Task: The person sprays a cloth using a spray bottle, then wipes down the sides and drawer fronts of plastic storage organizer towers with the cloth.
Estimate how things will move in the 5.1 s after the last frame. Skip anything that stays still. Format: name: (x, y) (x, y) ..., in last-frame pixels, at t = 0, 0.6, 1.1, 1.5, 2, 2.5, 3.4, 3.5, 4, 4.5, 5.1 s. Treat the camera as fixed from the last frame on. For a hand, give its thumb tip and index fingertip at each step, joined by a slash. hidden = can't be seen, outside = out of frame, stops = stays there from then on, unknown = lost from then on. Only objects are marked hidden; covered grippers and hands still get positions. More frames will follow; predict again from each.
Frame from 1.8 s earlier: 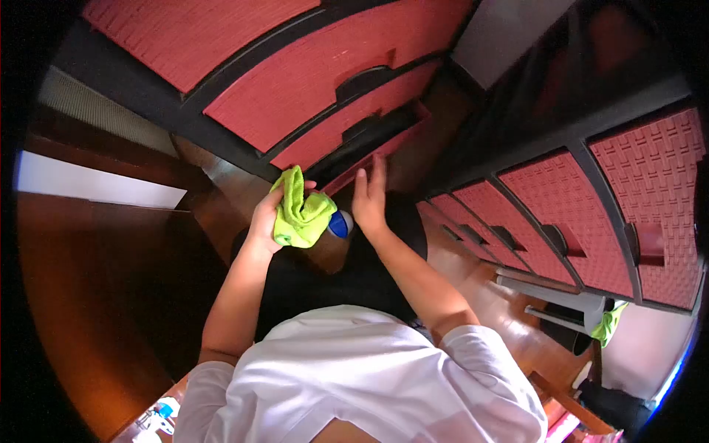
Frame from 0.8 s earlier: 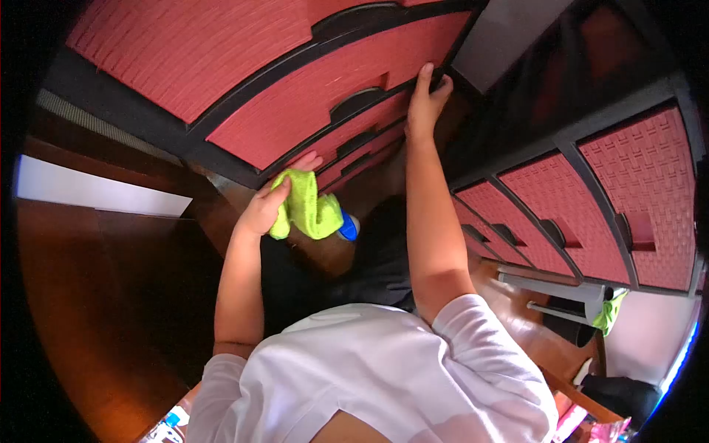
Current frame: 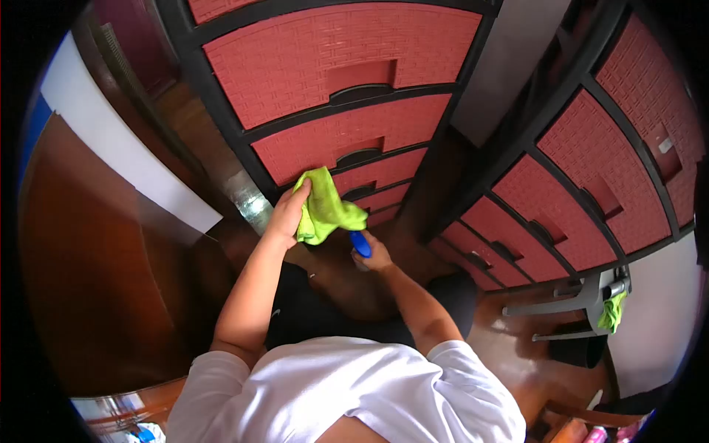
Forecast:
lime green cloth: (325, 207) (346, 212) (364, 213) (398, 218) (370, 210) (369, 214) (348, 229) (345, 228) (346, 211) (354, 196) outside
white spray bottle with blue head: (361, 249) (413, 270) (420, 268) (400, 279) (414, 274) (419, 272) (380, 264) (381, 264) (370, 290) (375, 292) (375, 292)
left hand: (308, 182)/(321, 181) (313, 196)/(345, 187) (345, 196)/(353, 184) (365, 197)/(399, 200) (316, 195)/(362, 175) (333, 187)/(381, 181) (322, 205)/(351, 205) (316, 204)/(347, 202) (312, 191)/(346, 181) (302, 161)/(360, 151) (246, 42)/(179, 31)
right hand: (353, 259)/(360, 227) (406, 265)/(390, 241) (423, 266)/(402, 227) (389, 285)/(367, 258) (403, 265)/(402, 249) (409, 264)/(405, 251) (374, 261)/(382, 240) (372, 262)/(384, 242) (376, 299)/(368, 269) (402, 181)/(379, 172) outside

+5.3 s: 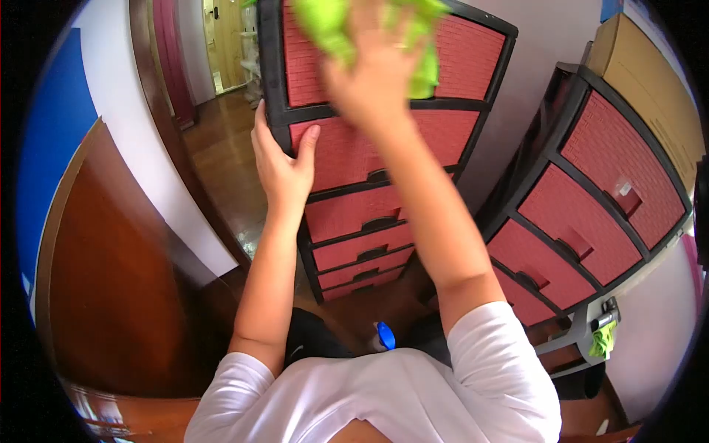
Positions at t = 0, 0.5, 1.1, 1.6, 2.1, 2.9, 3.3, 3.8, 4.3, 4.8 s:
lime green cloth: (371, 28) (478, 53) (488, 66) (411, 102) (345, 134) (344, 176) (390, 179) (347, 166) (416, 164) (458, 165)
left hand: (314, 128)/(262, 101) (314, 71)/(286, 33) (305, 82)/(277, 44) (305, 105)/(261, 75) (260, 157)/(270, 132) (305, 156)/(270, 138) (316, 164)/(270, 145) (284, 177)/(272, 149) (335, 197)/(293, 178) (339, 195)/(283, 179)
right hand: (328, 57)/outside (464, 36)/(496, 24) (489, 60)/(507, 54) (372, 109)/(389, 89) (322, 169)/(331, 125) (326, 210)/(324, 180) (365, 199)/(372, 176) (333, 199)/(331, 172) (394, 187)/(403, 162) (434, 173)/(457, 158)

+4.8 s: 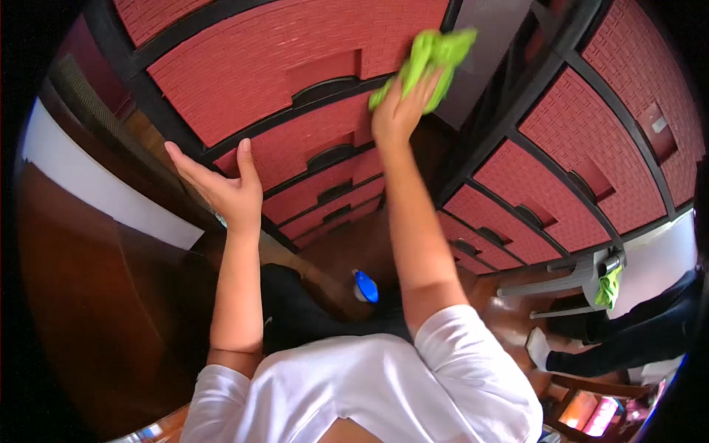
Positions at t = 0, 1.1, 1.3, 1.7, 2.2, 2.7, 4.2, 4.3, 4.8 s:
lime green cloth: (427, 66) (264, 170) (368, 149) (333, 167) (285, 197) (284, 203) (379, 191) (378, 187) (341, 206)
left hand: (248, 138)/(168, 142) (194, 173)/(188, 144) (257, 169)/(195, 159) (251, 171)/(209, 164) (212, 194)/(207, 168) (225, 190)/(209, 173) (287, 208)/(256, 214) (285, 213)/(257, 216) (278, 217)/(252, 213)
right hand: (392, 81)/(424, 57) (263, 208)/(252, 191) (336, 171)/(347, 145) (304, 187)/(311, 164) (264, 222)/(246, 205) (259, 237)/(251, 211) (388, 184)/(377, 178) (380, 185)/(373, 182) (333, 201)/(342, 195)

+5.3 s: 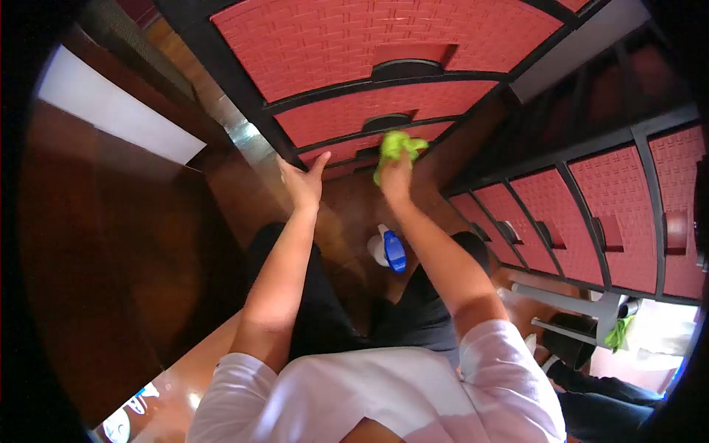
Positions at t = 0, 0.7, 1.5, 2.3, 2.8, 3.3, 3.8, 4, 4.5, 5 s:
lime green cloth: (399, 152) (419, 174) (355, 193) (420, 158) (363, 187) (383, 20) outside (415, 5) (569, 46) hidden
left hand: (327, 153)/(287, 142) (337, 157)/(295, 148) (337, 166)/(302, 161) (331, 162)/(295, 144) (333, 162)/(299, 145) (285, 61)/(163, 76) (483, 5)/outside (426, 31)/outside outside unknown
right hand: (390, 160)/(393, 151) (425, 169)/(427, 161) (359, 185)/(352, 179) (395, 156)/(392, 154) (366, 180)/(362, 178) (342, 63)/(380, 1) (398, 25)/outside (399, 31)/outside (537, 159)/(579, 88) unknown

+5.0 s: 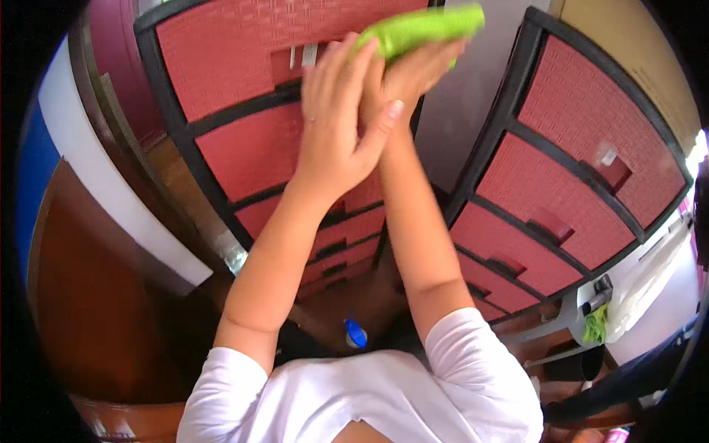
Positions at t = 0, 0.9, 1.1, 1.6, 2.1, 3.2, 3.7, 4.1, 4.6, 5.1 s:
lime green cloth: (419, 33) outside (210, 41) (200, 125) (380, 114) (402, 156) (403, 165) (423, 204) (410, 200) (418, 219)
red and black plastic drawer tower: (338, 183) (338, 183) (338, 183) (338, 183) (338, 183) (316, 199) (314, 208) (323, 230) (321, 198) (318, 202)
left hand: (390, 104)/(371, 44) (219, 109)/(171, 73) (122, 161)/(110, 120) (181, 176)/(161, 155) (230, 163)/(183, 162) (236, 185)/(208, 177) (236, 190)/(210, 186) (233, 183)/(215, 182) (263, 140)/(240, 140) (257, 144)/(243, 142)
right hand: (370, 47)/(437, 28) outside (179, 64)/(171, 10) (183, 163)/(167, 130) (352, 124)/(380, 98) (385, 125)/(399, 120) (387, 142)/(409, 129) (413, 184)/(446, 162) (408, 182)/(454, 159) (415, 197)/(444, 167)

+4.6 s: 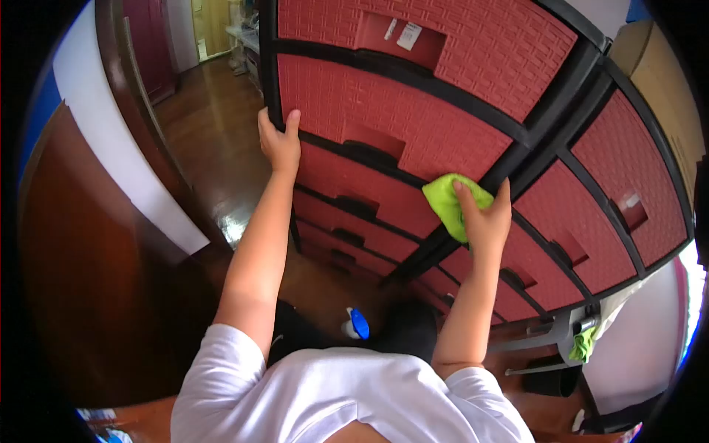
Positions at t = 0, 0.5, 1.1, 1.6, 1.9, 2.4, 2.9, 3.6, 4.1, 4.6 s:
lime green cloth: (455, 203) (467, 226) (415, 211) (409, 189) (419, 164) (437, 148) (435, 135) (411, 175) (413, 167) (501, 232)
red and black plastic drawer tower: (360, 185) (360, 189) (369, 186) (375, 180) (386, 161) (405, 144) (407, 132) (417, 137) (408, 128) (408, 128)
left hand: (299, 110)/(270, 106) (294, 113)/(274, 108) (312, 105)/(288, 101) (365, 150)/(324, 136) unknown
right hand: (460, 185)/(502, 170) (470, 204)/(498, 179) (406, 213)/(422, 201) (391, 179)/(385, 164) (401, 159)/(401, 145) (424, 140)/(423, 131) (421, 126)/(422, 118) (408, 173)/(403, 162) (423, 156)/(423, 142) (514, 220)/(520, 211)

